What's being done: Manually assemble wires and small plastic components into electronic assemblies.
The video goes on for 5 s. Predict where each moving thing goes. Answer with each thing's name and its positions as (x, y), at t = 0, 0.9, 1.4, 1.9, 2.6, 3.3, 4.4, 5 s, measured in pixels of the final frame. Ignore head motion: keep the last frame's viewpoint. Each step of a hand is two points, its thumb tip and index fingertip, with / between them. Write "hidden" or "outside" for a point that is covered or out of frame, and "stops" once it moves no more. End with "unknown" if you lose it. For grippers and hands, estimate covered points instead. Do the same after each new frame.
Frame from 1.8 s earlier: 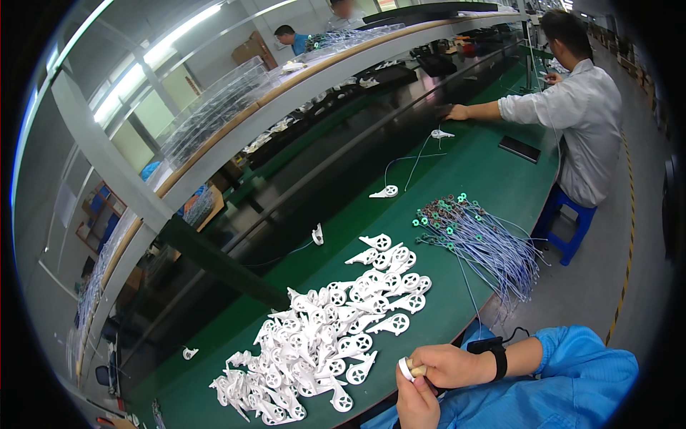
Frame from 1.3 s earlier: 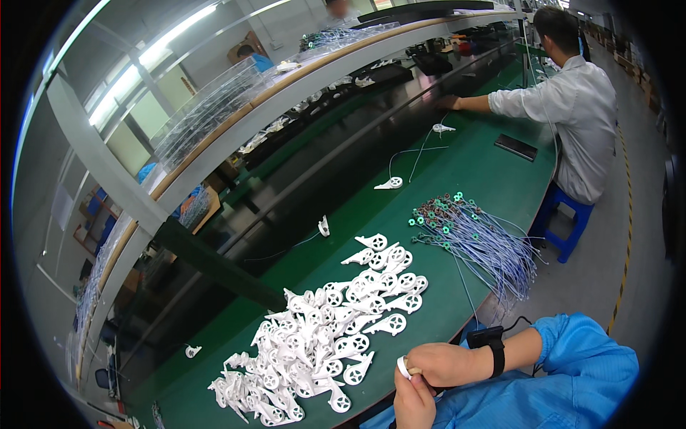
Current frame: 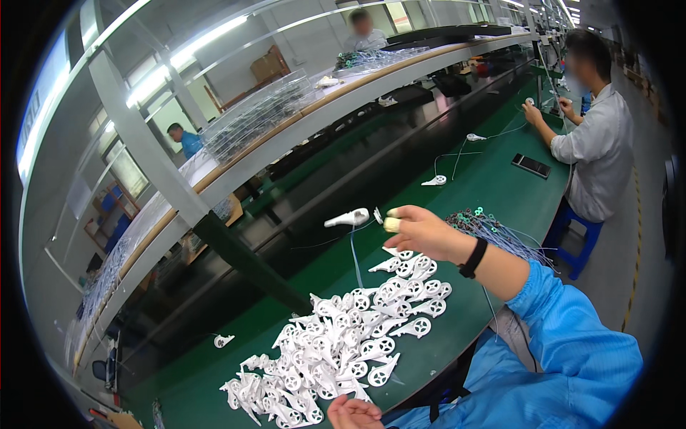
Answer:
white plastic housing with wire: (350, 218) (396, 178) stops
white plastic housing: hidden hidden hidden (427, 354) (402, 365) (413, 360) (416, 388) (425, 423)
blue wire with green circuit board: hidden (475, 265) (499, 189) (540, 144) (551, 224) (558, 232) (551, 279) (437, 376)
left hand: (338, 408)/(345, 396) (382, 317)/(380, 304) (369, 312)/(352, 291) (416, 357)/(432, 351) (393, 370)/(404, 359) (417, 363)/(417, 361) (419, 393)/(413, 380) outside/(434, 425)
right hand: (389, 226)/(386, 222) (476, 266)/(477, 264) (504, 194)/(503, 199) (546, 168)/(535, 167) (556, 240)/(546, 239) (561, 253)/(551, 252) (555, 297)/(542, 289) (449, 365)/(431, 355)

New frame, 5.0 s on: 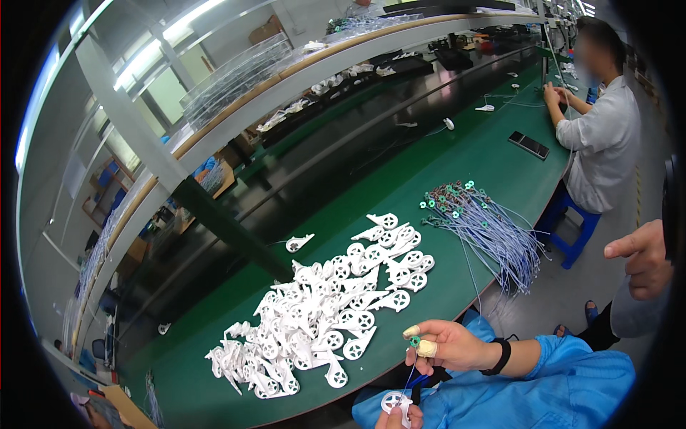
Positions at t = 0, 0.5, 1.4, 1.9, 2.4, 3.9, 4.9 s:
white plastic housing: (397, 404) (415, 350) (409, 344) (411, 341) (405, 342) (357, 156) (357, 156)
white plastic housing: hidden hidden hidden hidden hidden (336, 375) (372, 364)
blue wire with green circuit board: hidden hidden hidden hidden hidden (456, 226) (521, 114)
left hand: (398, 411)/(409, 407) (407, 357)/(416, 341) (416, 355)/(420, 341) (420, 351)/(415, 337) (417, 352)/(407, 338) (343, 383)/(327, 380) (376, 363)/(370, 356)
right hand: (425, 346)/(407, 333) (429, 352)/(421, 338) (427, 349)/(417, 340) (429, 340)/(417, 338) (419, 351)/(412, 342) (464, 231)/(462, 226) (530, 139)/(527, 141)

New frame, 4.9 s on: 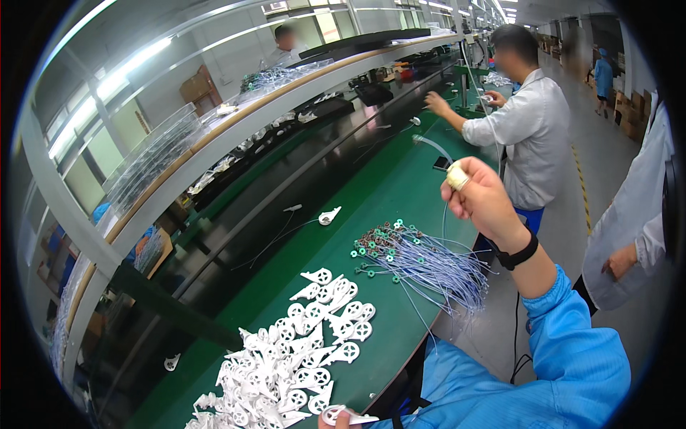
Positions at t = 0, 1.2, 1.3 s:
white plastic housing: (341, 415) (370, 418) (375, 426)
blue wire with green circuit board: (439, 150) (413, 366) (404, 380)
left hand: (344, 413)/(337, 408) (380, 420)/(368, 411) (384, 427)/(375, 418)
right hand: (452, 173)/(449, 175) (428, 349)/(417, 345) (417, 366)/(405, 362)

